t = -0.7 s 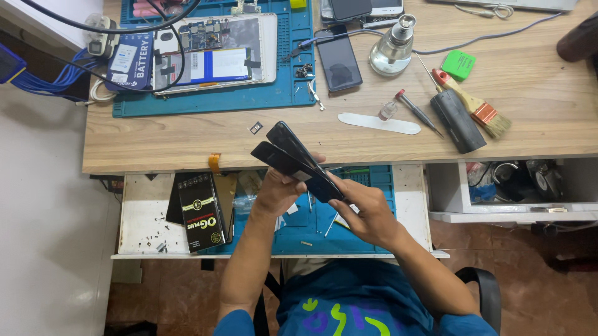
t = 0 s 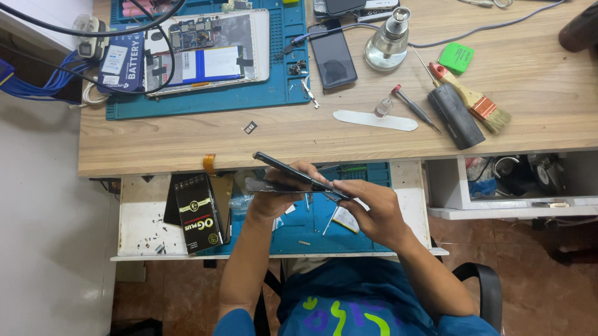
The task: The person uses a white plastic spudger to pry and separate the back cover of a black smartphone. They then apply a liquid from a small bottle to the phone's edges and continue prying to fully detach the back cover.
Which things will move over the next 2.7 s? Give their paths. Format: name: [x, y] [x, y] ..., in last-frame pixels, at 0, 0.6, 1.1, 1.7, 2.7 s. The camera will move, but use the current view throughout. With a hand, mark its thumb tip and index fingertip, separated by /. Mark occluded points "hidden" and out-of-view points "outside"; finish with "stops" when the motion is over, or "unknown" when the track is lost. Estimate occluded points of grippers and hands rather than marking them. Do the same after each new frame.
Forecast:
black smartphone with loose back cover: [297, 180] [300, 179] [302, 167] [291, 157] [286, 164]
small clear dropper bottle: [384, 106] [384, 106] [384, 106] [384, 106] [338, 176]
left hand: [309, 197]/[311, 191] [314, 195]/[319, 188] [310, 179]/[310, 166] [297, 170]/[297, 154] [297, 177]/[295, 160]
right hand: [342, 200]/[335, 183] [347, 185]/[342, 187] [340, 193]/[351, 176] [385, 122]/[412, 102] [347, 177]/[332, 175]

